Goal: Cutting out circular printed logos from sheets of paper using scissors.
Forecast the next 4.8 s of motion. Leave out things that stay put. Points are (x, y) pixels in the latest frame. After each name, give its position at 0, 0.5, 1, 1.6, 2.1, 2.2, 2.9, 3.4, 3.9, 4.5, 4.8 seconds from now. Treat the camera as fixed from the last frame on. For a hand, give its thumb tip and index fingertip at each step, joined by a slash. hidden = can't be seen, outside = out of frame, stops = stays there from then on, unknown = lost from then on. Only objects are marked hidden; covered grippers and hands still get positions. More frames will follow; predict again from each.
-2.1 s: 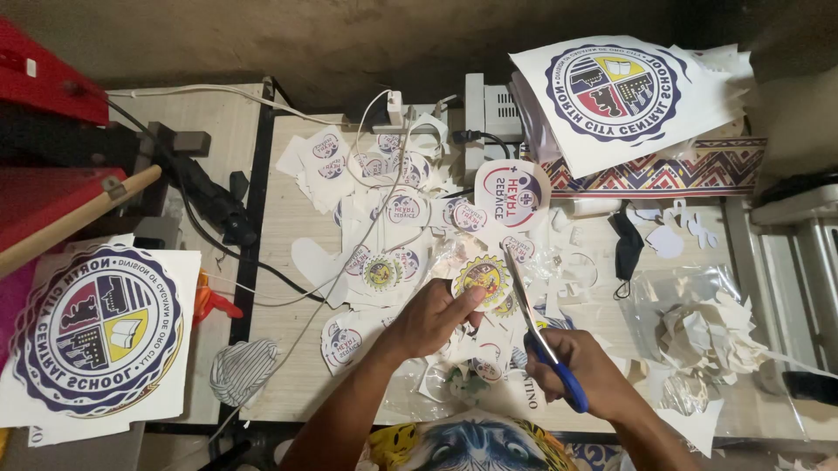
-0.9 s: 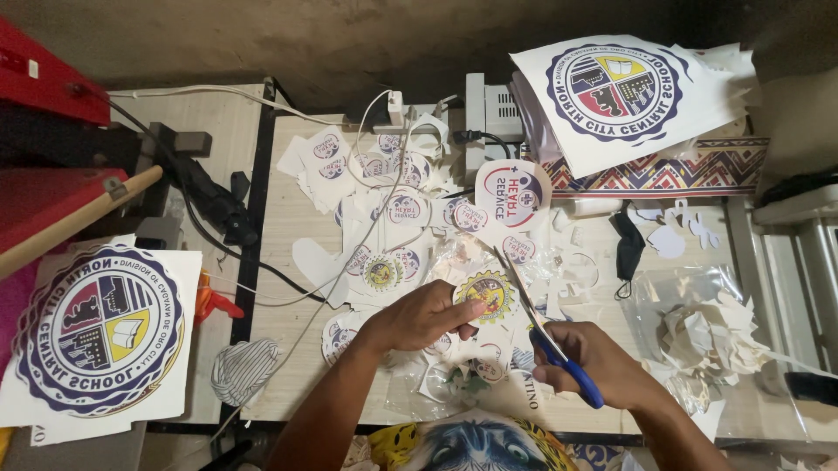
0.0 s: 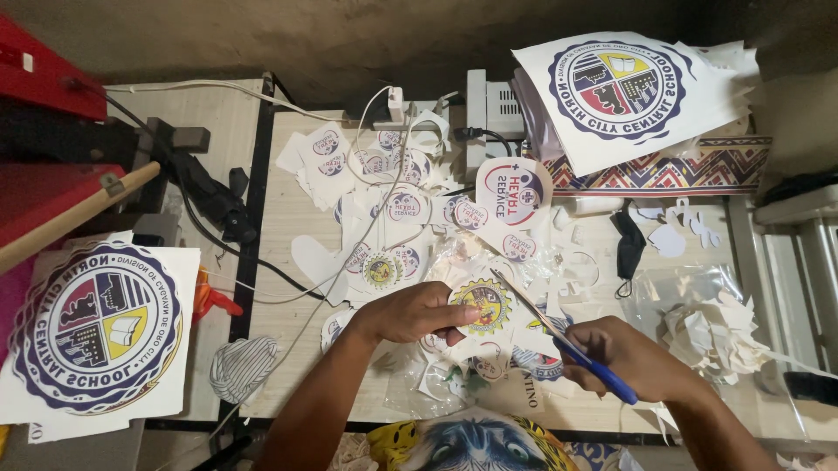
blue-handled scissors: (558, 336) (569, 342) (530, 323) (523, 327) (550, 329) (553, 329) (561, 330) (559, 328) (559, 330) (563, 319) (568, 310)
yellow gear logo paper: (481, 306) (482, 311) (484, 332) (391, 290) (381, 275) stops
yellow gear logo paper: hidden hidden (496, 298) (496, 298) (496, 298) (496, 298) (496, 298) (499, 295) (501, 296) (514, 312) (513, 317)
left hand: (474, 314)/(451, 343) (474, 318)/(447, 348) (486, 340)/(471, 374) (390, 293)/(388, 288) (404, 280)/(395, 266) (452, 302)/(453, 299) (504, 324)/(508, 321) (505, 326)/(512, 321) (502, 323)/(509, 319) (511, 324)/(517, 313) (496, 327)/(491, 307)
right hand: (564, 375)/(578, 375) (585, 383)/(586, 379) (517, 359)/(516, 351) (505, 345)/(509, 344) (532, 344)/(536, 347) (535, 343)/(538, 342) (543, 344)/(543, 343) (540, 341)/(542, 344) (539, 343)/(540, 346) (553, 320)/(539, 328) (541, 333)/(545, 337)

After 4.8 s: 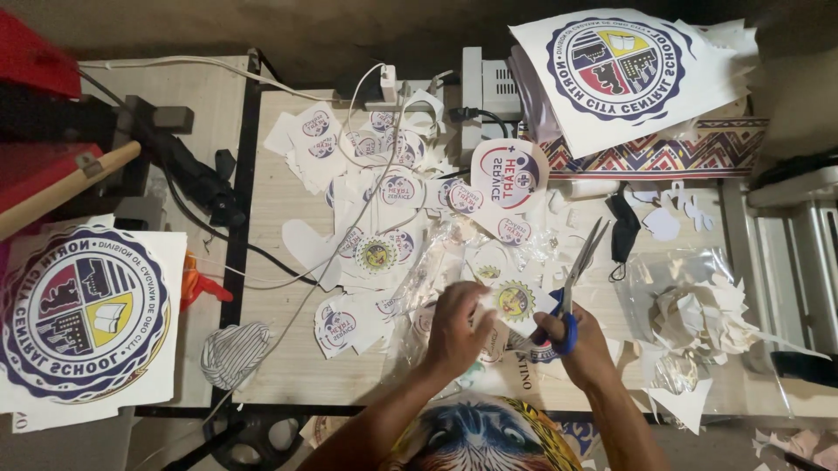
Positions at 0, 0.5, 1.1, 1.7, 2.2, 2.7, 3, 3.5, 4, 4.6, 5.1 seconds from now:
blue-handled scissors: (566, 294) (529, 299) (545, 287) (503, 339) (498, 334) (501, 333) (505, 331) (517, 331) (528, 331) (543, 331) (501, 338)
yellow gear logo paper: (513, 302) (486, 316) (484, 310) (453, 275) (465, 280) (465, 282) (467, 280) (468, 277) (469, 277) (465, 281) (454, 264)
left hand: (495, 312)/(489, 291) (491, 320)/(488, 324) (493, 317)/(486, 314) (466, 279)/(467, 267) (479, 284)/(481, 280) (479, 285)/(481, 274) (479, 283)/(480, 276) (481, 284)/(481, 277) (480, 285)/(481, 276) (476, 291)/(477, 273) (488, 295)/(487, 284)
right hand: (538, 317)/(542, 321) (513, 329)/(519, 319) (515, 311)/(526, 306) (484, 369)/(487, 358) (477, 368)/(480, 360) (480, 363)/(484, 359) (487, 361)/(493, 361) (504, 362)/(509, 360) (517, 362)/(523, 364) (546, 368)/(552, 366) (488, 373)/(496, 375)

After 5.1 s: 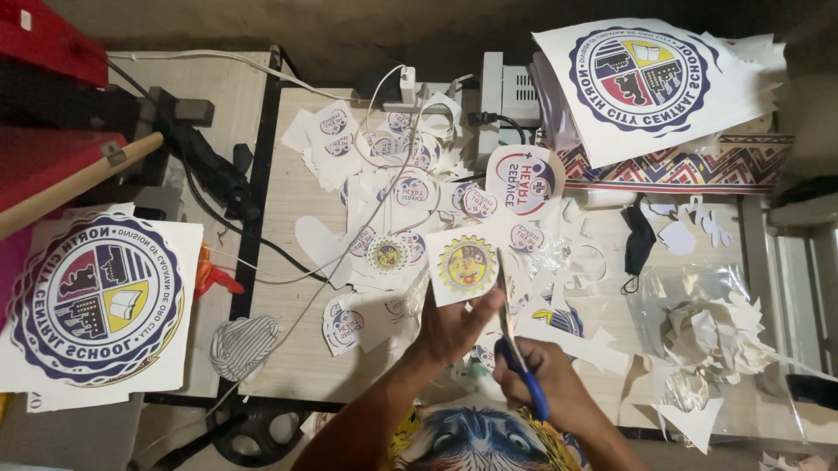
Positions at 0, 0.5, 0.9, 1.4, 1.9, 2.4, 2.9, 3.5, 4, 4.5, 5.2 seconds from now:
blue-handled scissors: (508, 340) (512, 331) (513, 331) (509, 330) (516, 348) (512, 330) (513, 328) (528, 328) (544, 333) (558, 334) (507, 335)
yellow gear logo paper: (466, 264) (481, 278) (480, 276) (473, 270) (447, 252) (481, 281) (484, 286) (484, 282) (485, 280) (482, 283) (473, 263)
left hand: (498, 296)/(497, 285) (488, 302)/(497, 281) (489, 283)/(493, 292) (483, 273)/(484, 277) (460, 254)/(466, 269) (489, 285)/(491, 303) (492, 290)/(496, 305) (481, 308)/(501, 285) (473, 313)/(500, 287) (480, 318)/(495, 299) (478, 264)/(492, 272)
right hand: (494, 375)/(501, 377) (493, 367)/(494, 359) (495, 371)/(497, 359) (491, 376)/(497, 363) (509, 396)/(511, 385) (498, 372)/(498, 360) (498, 369)/(501, 360) (520, 368)/(525, 365) (539, 369)/(548, 371) (562, 367)/(571, 371) (490, 365)/(498, 369)

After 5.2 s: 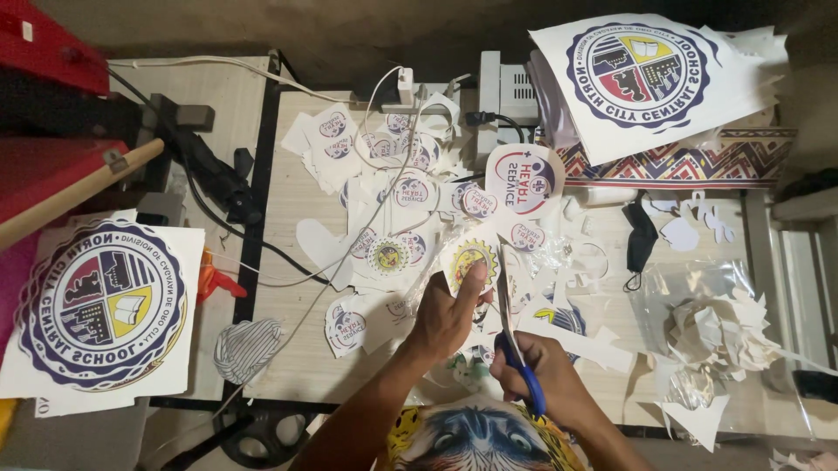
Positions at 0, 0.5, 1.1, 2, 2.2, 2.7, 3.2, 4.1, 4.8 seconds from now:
blue-handled scissors: (508, 336) (516, 327) (532, 329) (555, 340) (557, 341) (520, 338) (518, 327) (533, 331) (548, 336)
yellow gear logo paper: (473, 264) (486, 278) (483, 280) (482, 289) (482, 291) (474, 266) (488, 285) stops
left hand: (477, 266)/(492, 273) (492, 281)/(489, 312) (491, 281)/(487, 311) (490, 296)/(487, 312) (491, 300)/(485, 317) (495, 276)/(500, 288) (501, 284)/(502, 311) (500, 288)/(496, 319) (497, 296)/(498, 314)
right hand: (491, 366)/(499, 370) (505, 364)/(508, 359) (526, 368)/(528, 364) (561, 382)/(560, 375) (566, 382)/(569, 380) (507, 374)/(514, 375) (501, 367)/(507, 358) (526, 371)/(530, 367) (548, 375)/(557, 375)

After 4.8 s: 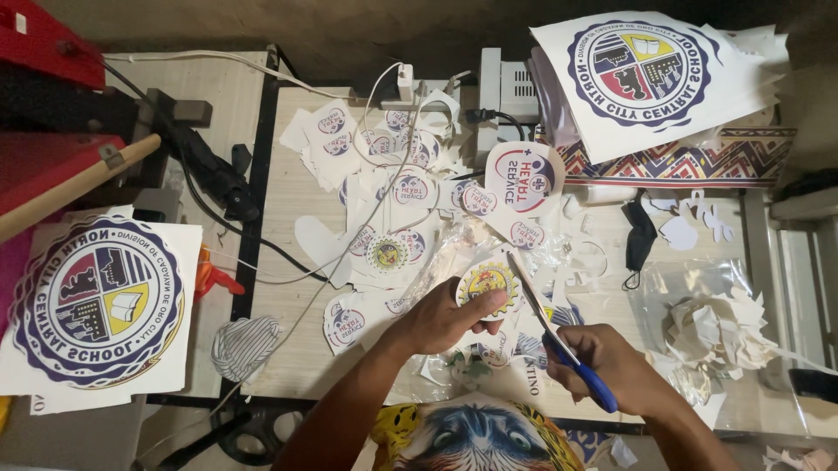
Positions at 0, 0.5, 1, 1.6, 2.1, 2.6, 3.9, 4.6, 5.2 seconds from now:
blue-handled scissors: (549, 334) (566, 340) (554, 335) (523, 333) (531, 334) (542, 337) (545, 337) stops
yellow gear logo paper: (487, 288) (486, 295) (488, 274) (491, 284) (490, 286) (489, 291) (491, 313) stops
left hand: (499, 294)/(499, 312) (498, 305)/(496, 319) (493, 294)/(497, 307) (501, 291)/(498, 315) (501, 291)/(497, 316) (500, 297)/(495, 321) (503, 324)/(500, 339) (503, 325)/(497, 344) (501, 319)/(501, 333)
right hand: (549, 373)/(558, 373) (574, 369)/(586, 377) (549, 371)/(550, 364) (510, 375)/(514, 368) (521, 370)/(526, 371) (536, 372)/(543, 376) (547, 387)/(552, 374) (550, 383)/(564, 374) (549, 385)/(552, 371)

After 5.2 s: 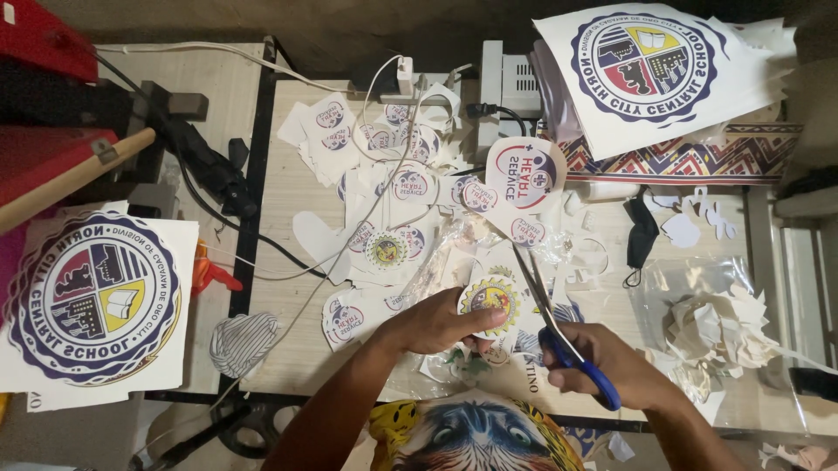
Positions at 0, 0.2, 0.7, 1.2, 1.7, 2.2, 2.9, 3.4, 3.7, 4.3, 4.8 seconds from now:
blue-handled scissors: (551, 330) (543, 335) (547, 311) (523, 318) (523, 332) (545, 329) (549, 329) (552, 327) (548, 320) (571, 320) (567, 321)
yellow gear logo paper: (490, 305) (488, 300) (499, 310) (442, 286) (386, 251) stops
yellow gear logo paper: hidden hidden (502, 277) (502, 277) (502, 277) (502, 277) (508, 279) (467, 291) (501, 317) (525, 328) (519, 331)
left hand: (502, 314)/(501, 328) (501, 310)/(497, 326) (511, 322)/(511, 326) (428, 292)/(429, 287) (381, 259)/(371, 252) (499, 304)/(499, 296) (513, 302)/(513, 287) (474, 287)/(467, 287) (480, 319)/(476, 316) (502, 280)/(504, 265) (495, 258)/(511, 238)
right hand: (549, 380)/(552, 365) (538, 387)/(541, 371) (524, 333)/(521, 330) (511, 335)/(500, 338) (513, 347)/(506, 359) (531, 341)/(526, 350) (534, 342)/(530, 350) (535, 340)/(532, 346) (527, 329)/(519, 340) (547, 335)/(550, 330) (542, 339)/(544, 336)

